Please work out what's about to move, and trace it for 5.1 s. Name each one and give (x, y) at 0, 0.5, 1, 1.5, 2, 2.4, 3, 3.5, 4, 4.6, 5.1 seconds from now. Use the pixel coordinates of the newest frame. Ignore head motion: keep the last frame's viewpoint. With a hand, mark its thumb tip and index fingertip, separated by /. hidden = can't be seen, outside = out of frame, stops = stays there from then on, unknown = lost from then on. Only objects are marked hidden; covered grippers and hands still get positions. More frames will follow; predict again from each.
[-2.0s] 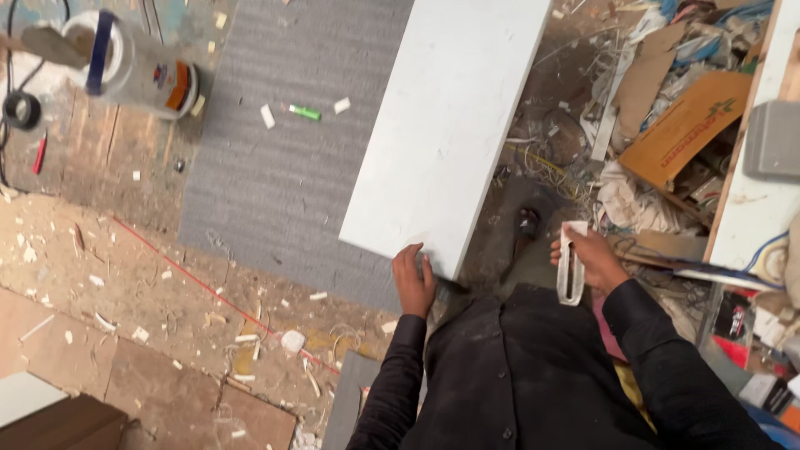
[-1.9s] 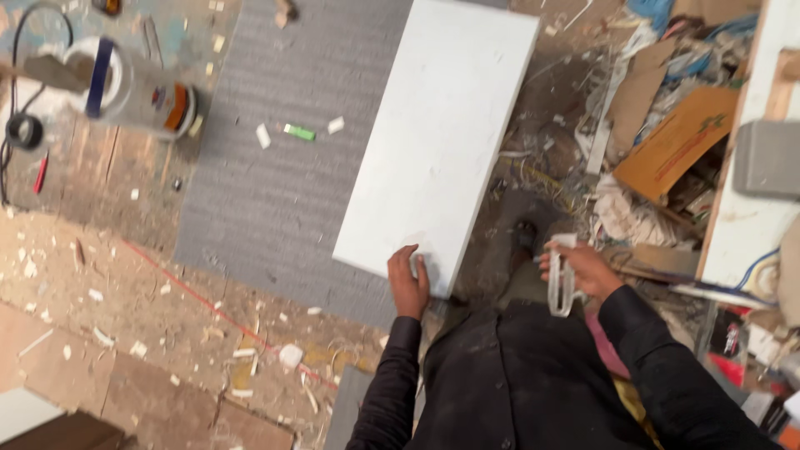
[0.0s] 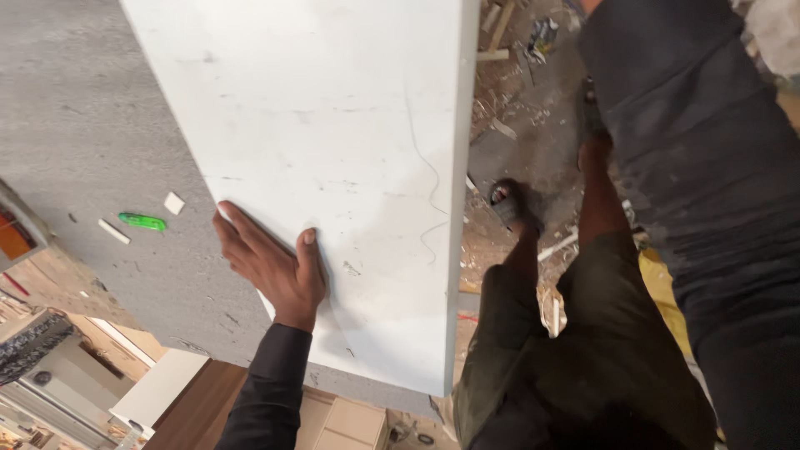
slotted metal plane blade: hidden hidden outside outside outside outside (484, 65) (472, 134) (463, 206) (461, 322) (462, 445)
left hand: (309, 231)/(221, 210) (308, 232)/(223, 211) (303, 230)/(221, 209) (302, 228)/(222, 206) (300, 228)/(220, 208) (299, 229)/(221, 210) (298, 223)/(222, 206) (295, 224)/(221, 207) (294, 223)/(220, 204) (273, 211)/(224, 189) (252, 219)/(186, 190)

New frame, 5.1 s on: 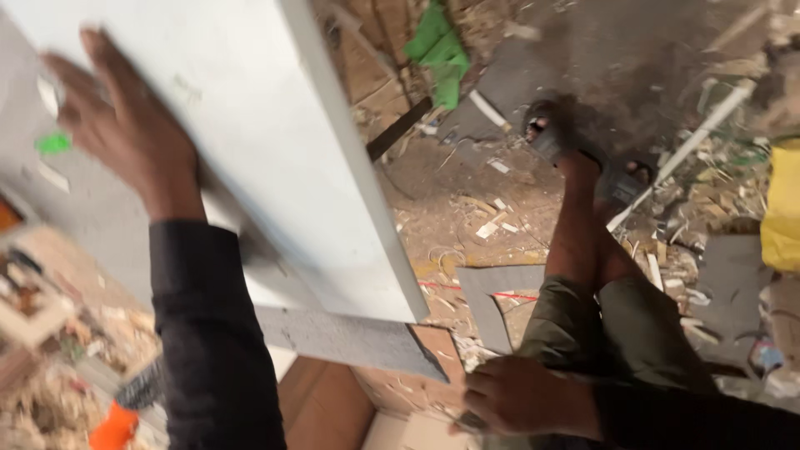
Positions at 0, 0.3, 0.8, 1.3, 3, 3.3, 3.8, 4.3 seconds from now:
slotted metal plane blade: (470, 423) (463, 246) (461, 295) (456, 297) hidden (408, 229) hidden hidden
left hand: (110, 72)/(52, 59) (127, 69)/(61, 51) (133, 71)/(98, 58) (146, 90)/(107, 82) (127, 40)/(63, 42) (136, 70)/(77, 47) (145, 82)/(103, 73) (161, 81)/(116, 83)
right hand: (457, 420)/(472, 394) (432, 290)/(447, 266) (426, 318)/(423, 304) (426, 318)/(423, 305) unknown

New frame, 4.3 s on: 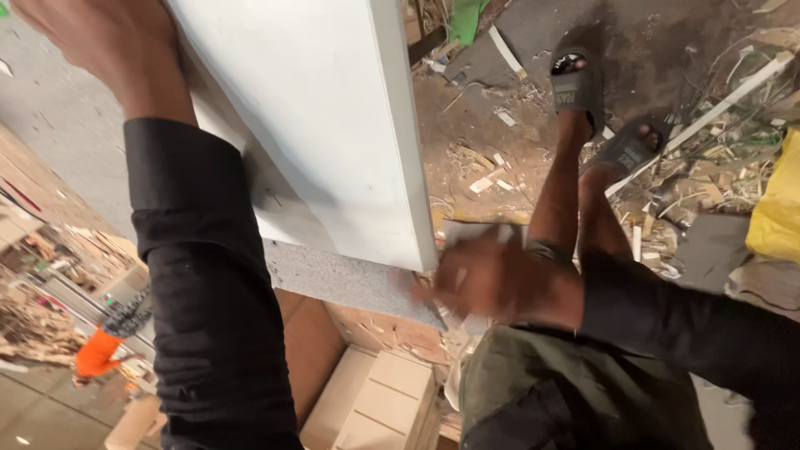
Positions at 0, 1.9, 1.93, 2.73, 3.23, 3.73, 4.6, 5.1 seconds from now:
slotted metal plane blade: hidden (432, 13) (429, 38) (442, 169) (449, 234) (499, 230) hidden hidden
left hand: outside (396, 272)/(347, 193) (395, 272)/(348, 192) (386, 273)/(343, 189) (384, 266)/(346, 181) (392, 277)/(343, 193) outside outside
right hand: (430, 307)/(401, 292) (383, 26)/outside (383, 26)/outside (403, 69)/(407, 35) (399, 254)/(385, 213) (450, 211)/(447, 182) unknown

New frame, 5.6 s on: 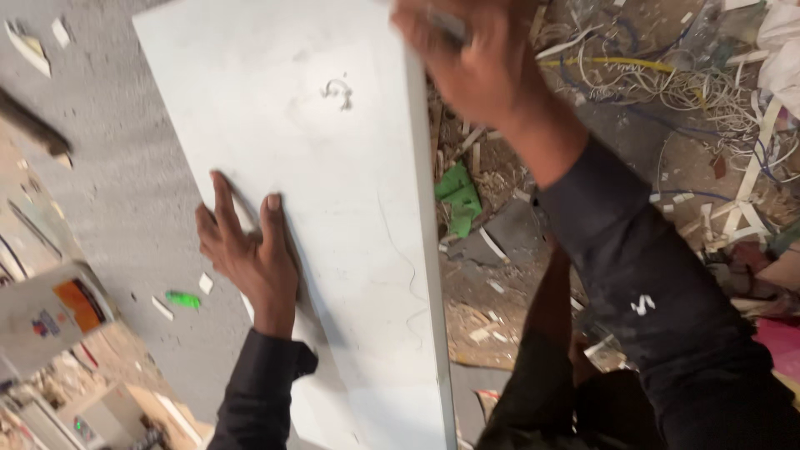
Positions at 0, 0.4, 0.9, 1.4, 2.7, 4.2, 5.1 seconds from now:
slotted metal plane blade: (448, 25) (467, 350) outside (443, 88) (464, 405) (455, 257) (446, 32)
left hand: (276, 203)/(219, 180) (271, 206)/(215, 185) (269, 204)/(214, 182) (270, 202)/(215, 182) (258, 198)/(210, 177) (244, 132)/(183, 123) (261, 147)/(190, 130)
right hand: (418, 57)/(392, 19) (429, 324)/(410, 312) outside (412, 113)/(395, 84) (442, 390)/(416, 372) (426, 278)/(390, 243) (422, 59)/(372, 21)

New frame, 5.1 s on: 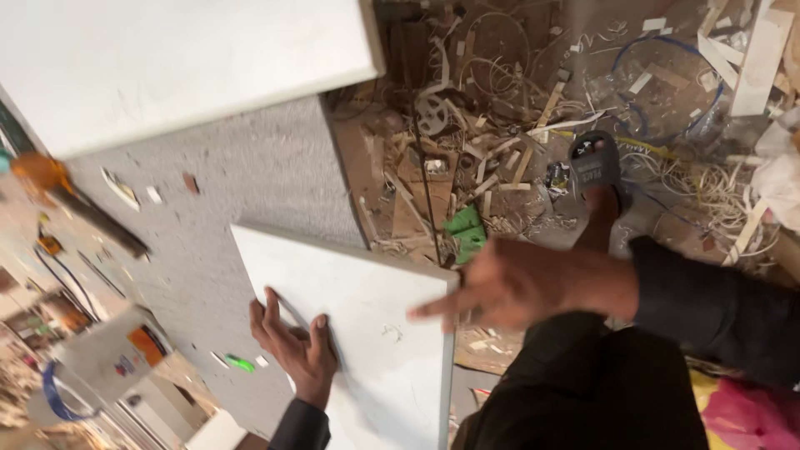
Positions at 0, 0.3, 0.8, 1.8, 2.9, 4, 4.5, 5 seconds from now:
white laminated board: (365, 363) (365, 363) (365, 363) (365, 363) (365, 363) (349, 269) (341, 249) (341, 249)
slotted metal plane blade: (469, 315) (469, 326) (470, 343) (475, 292) (471, 296) (451, 435) (442, 387) (431, 333)
left hand: (320, 312)/(264, 290) (320, 313)/(266, 290) (318, 311)/(265, 288) (312, 305)/(262, 282) (312, 296)/(263, 280) (339, 406)/(308, 386) (349, 420)/(320, 402) (348, 413)/(319, 398)
right hand: (450, 321)/(418, 306) (492, 253)/(460, 229) (459, 341)/(418, 339) (433, 288)/(429, 252) (450, 288)/(448, 274) (425, 435)/(425, 410) unknown

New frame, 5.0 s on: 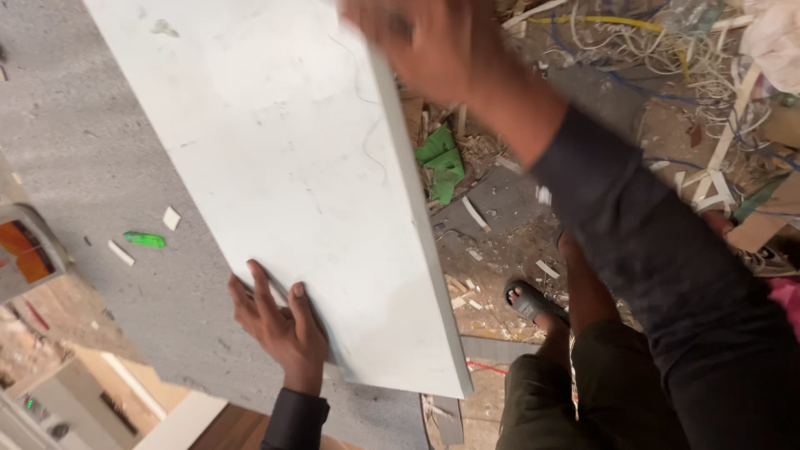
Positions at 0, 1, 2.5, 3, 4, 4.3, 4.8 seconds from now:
slotted metal plane blade: (400, 25) (465, 198) (496, 399) (479, 404) (476, 401) stops
left hand: (293, 286)/(249, 265) (297, 285)/(257, 262) (287, 285)/(247, 259) (290, 286)/(248, 256) (277, 284)/(243, 258) stops
right hand: (364, 25)/outside (429, 214)/(421, 198) (500, 413)/(481, 368) (464, 427)/(469, 364) (467, 429)/(463, 363) (464, 425)/(467, 362) (460, 418)/(462, 360)

